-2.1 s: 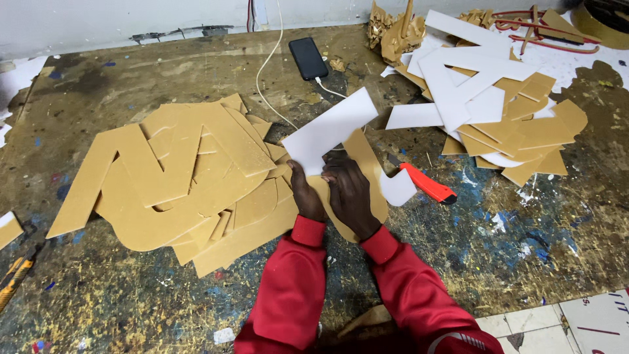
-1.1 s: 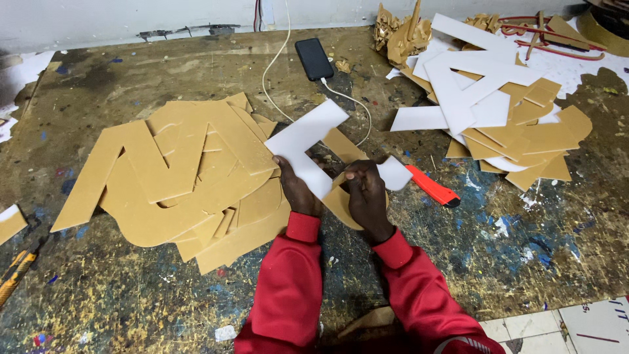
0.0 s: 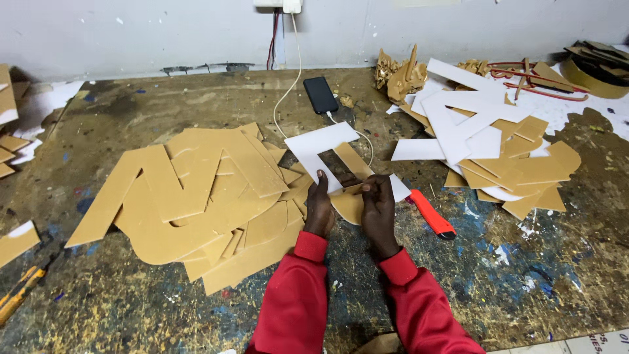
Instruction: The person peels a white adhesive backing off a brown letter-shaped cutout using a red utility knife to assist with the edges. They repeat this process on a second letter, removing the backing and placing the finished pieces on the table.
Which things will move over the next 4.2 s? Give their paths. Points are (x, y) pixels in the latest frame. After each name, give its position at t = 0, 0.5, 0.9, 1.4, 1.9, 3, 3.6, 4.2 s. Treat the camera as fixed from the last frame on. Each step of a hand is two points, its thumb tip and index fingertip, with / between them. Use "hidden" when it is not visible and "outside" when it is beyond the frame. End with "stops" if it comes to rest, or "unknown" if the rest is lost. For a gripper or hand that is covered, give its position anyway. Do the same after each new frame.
white letter R cutout with brown backing: (337, 167) (337, 168) (337, 155) (324, 157) (308, 152) (347, 136) (339, 136) (332, 148)
large piece of brown backing paper: (348, 203) (355, 204) (366, 204) (362, 199) (347, 201) (352, 203) (351, 206) (359, 208)
narrow strip of brown backing paper: (351, 159) (352, 162) (356, 153) (340, 151) (327, 147) (362, 139) (358, 137) (347, 144)
left hand: (316, 170)/(330, 172) (317, 167)/(332, 172) (328, 167)/(337, 174) (315, 163)/(327, 169) (293, 167)/(310, 169) (339, 181)/(347, 173) (320, 176)/(330, 171) (305, 174)/(313, 167)
right hand: (369, 184)/(368, 185) (385, 181)/(386, 181) (399, 173)/(398, 171) (400, 171)/(399, 171) (409, 168)/(428, 162) (344, 192)/(348, 202) (339, 193)/(342, 196) (360, 201)/(355, 191)

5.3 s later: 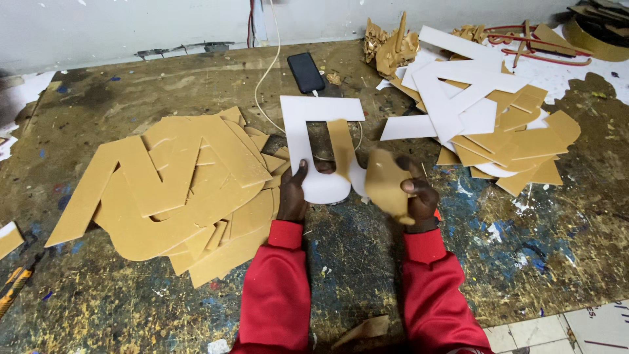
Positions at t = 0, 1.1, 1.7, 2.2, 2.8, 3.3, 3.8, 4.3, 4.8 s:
white letter R cutout with brown backing: (324, 148) (329, 142) (298, 123) (332, 147) (327, 153) (326, 151) (319, 151) stops
large piece of brown backing paper: (388, 184) (376, 161) hidden hidden (351, 176) stops
narrow strip of brown backing paper: (340, 145) (345, 144) (314, 127) (352, 157) (347, 160) (342, 160) (336, 159) stops
left hand: (304, 159)/(310, 157) (338, 173)/(325, 146) (280, 175)/(261, 153) (271, 167)/(287, 149) (278, 162)/(296, 152) (282, 168)/(292, 164) (280, 161)/(291, 163) (274, 166)/(288, 160) (282, 173)/(290, 174)
right hand: (405, 187)/(395, 155) (387, 163)/(376, 160) (333, 194)/(337, 167) (329, 187)/(328, 188) (320, 194)/(321, 195) (326, 191)/(325, 195) (318, 194)/(319, 196) (316, 194)/(314, 193) (321, 195)/(321, 195)

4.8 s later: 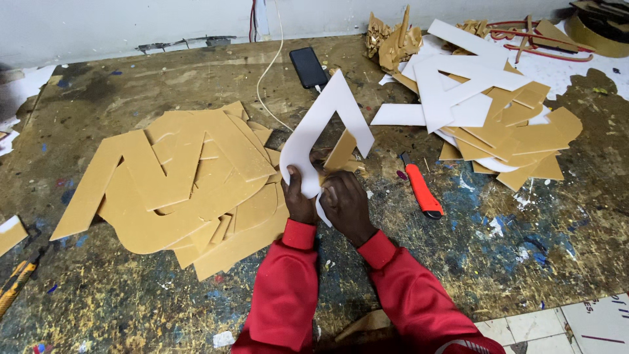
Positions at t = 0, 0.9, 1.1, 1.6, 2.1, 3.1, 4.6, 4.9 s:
white letter R cutout with brown backing: (324, 142) (335, 137) (338, 135) (332, 131) (319, 128) (283, 118) (299, 120) (284, 117)
narrow strip of brown backing paper: (340, 151) (351, 146) (352, 144) (348, 146) (359, 142) (338, 147) hidden hidden
left hand: (285, 167)/(293, 168) (344, 174)/(341, 163) (337, 171)/(336, 162) (328, 174)/(320, 164) (319, 165)/(304, 156) (285, 153)/(270, 148) (266, 155)/(280, 154) (297, 167)/(282, 149)
right hand: (324, 188)/(325, 188) (349, 167)/(342, 172) (353, 165)/(349, 166) (365, 160)/(364, 161) (384, 152)/(388, 154) (349, 160)/(341, 160) (315, 205)/(311, 179) (325, 209)/(312, 178)

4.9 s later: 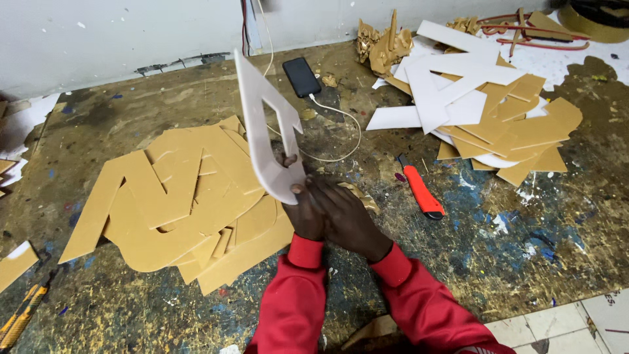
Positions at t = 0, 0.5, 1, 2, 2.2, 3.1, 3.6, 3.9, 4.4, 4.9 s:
white letter R cutout with brown backing: (272, 130) (326, 94) (446, 89) stops
large piece of brown backing paper: (364, 202) (364, 202) (364, 202) (364, 202) (364, 202) (352, 219) (364, 218) (366, 216) (364, 219) (370, 196)
left hand: (290, 176)/(275, 160) (353, 186)/(345, 158) (345, 183)/(348, 172) (342, 177)/(346, 173) (336, 176)/(338, 170) (313, 171)/(317, 166) (326, 172)/(328, 167) (358, 212)/(362, 192) (356, 204)/(354, 188) (351, 194)/(352, 180)
right hand: (322, 217)/(306, 186) (357, 167)/(362, 144) (423, 146)/(430, 131) (402, 152)/(402, 146) (376, 168)/(371, 155) (370, 220)/(358, 201) (369, 225)/(359, 212) (368, 216)/(362, 199) (372, 212)/(362, 196) (374, 192)/(372, 182)

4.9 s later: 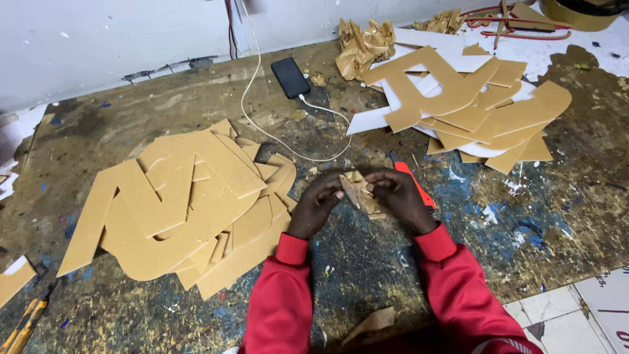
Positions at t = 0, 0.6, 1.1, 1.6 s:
large piece of brown backing paper: (361, 194) (348, 134) (371, 14) (367, 37)
left hand: (344, 192)/(344, 178) (329, 160)/(320, 132) (321, 144)/(310, 124) (346, 118)/(339, 99)
right hand: (366, 188)/(364, 178) (349, 153)/(348, 138) (376, 31)/(379, 7) (356, 74)/(359, 43)

